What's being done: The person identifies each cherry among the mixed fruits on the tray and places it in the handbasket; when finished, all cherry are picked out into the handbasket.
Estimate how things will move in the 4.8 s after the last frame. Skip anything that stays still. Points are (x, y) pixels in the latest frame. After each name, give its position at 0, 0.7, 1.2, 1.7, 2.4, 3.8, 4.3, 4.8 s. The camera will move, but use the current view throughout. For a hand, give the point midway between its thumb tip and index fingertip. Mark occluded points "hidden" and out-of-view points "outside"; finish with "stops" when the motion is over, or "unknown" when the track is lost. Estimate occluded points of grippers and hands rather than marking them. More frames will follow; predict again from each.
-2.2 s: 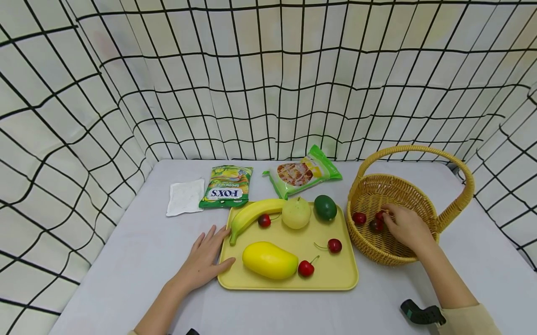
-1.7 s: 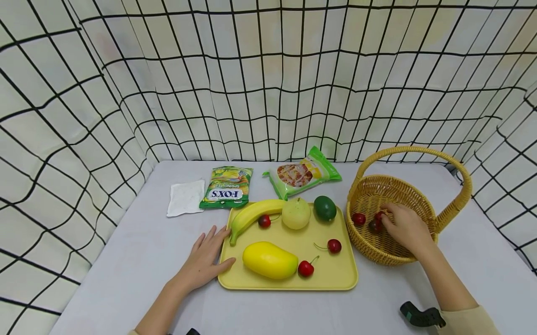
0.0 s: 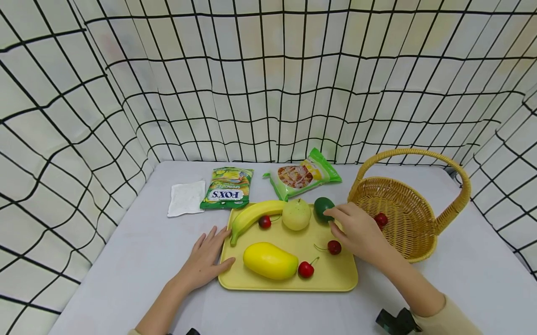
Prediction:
red cherry: (264, 222) (264, 222) (264, 222) (263, 223) (264, 222) (266, 221) (271, 221) (281, 223)
right hand: (316, 220) (281, 224) (264, 223) (255, 228) (251, 229) (251, 228) (257, 225) (267, 227)

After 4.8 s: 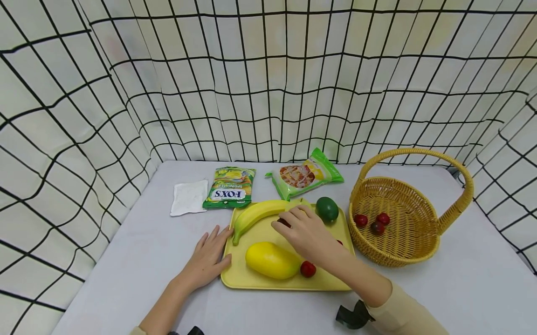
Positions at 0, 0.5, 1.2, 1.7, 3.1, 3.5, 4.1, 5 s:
red cherry: (284, 222) (306, 217) (342, 215) hidden (371, 225) stops
right hand: (270, 226) (291, 221) (326, 219) (342, 220) (357, 224) (357, 226) (357, 225) (353, 222)

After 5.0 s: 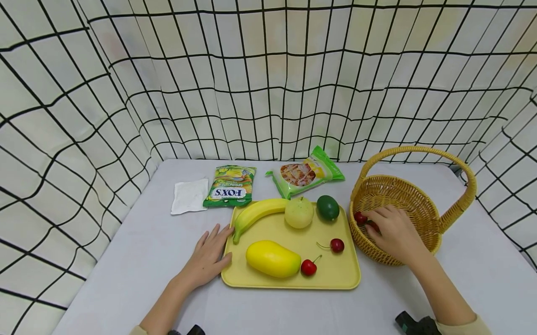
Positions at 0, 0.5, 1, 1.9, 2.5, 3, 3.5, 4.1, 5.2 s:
bright red cherry: (309, 267) (309, 267) (309, 267) (309, 267) (309, 267) (308, 270) (310, 269) (313, 264) (326, 250)
right hand: (354, 220) (344, 225) (331, 235) (305, 258) (299, 266) (297, 269) (299, 268) (303, 264) (316, 251)

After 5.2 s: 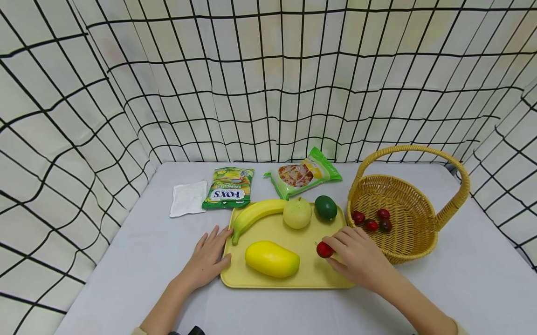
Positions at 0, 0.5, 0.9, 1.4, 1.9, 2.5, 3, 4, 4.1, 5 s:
bright red cherry: (325, 249) (336, 241) (346, 234) (358, 227) (367, 225) (372, 225) stops
right hand: (315, 251) (327, 242) (335, 233) (349, 227) (358, 226) (362, 227) (362, 225) (361, 223) stops

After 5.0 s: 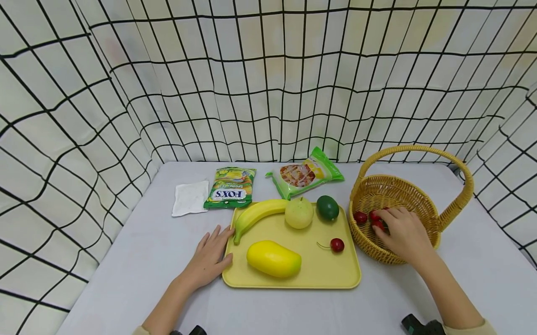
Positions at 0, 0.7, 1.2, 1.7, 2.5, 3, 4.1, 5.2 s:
dark red cherry: (336, 245) (336, 245) (336, 245) (335, 247) (337, 248) (336, 248) (334, 249) (357, 225)
right hand: (363, 221) (347, 226) (332, 234) (320, 248) (322, 247) (321, 247) (318, 250) (341, 224)

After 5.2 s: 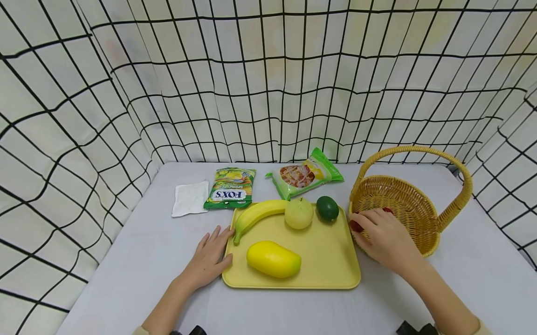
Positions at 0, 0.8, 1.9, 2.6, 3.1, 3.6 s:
dark red cherry: (357, 225) (365, 221) (369, 222) stops
right hand: (341, 225) (351, 221) stops

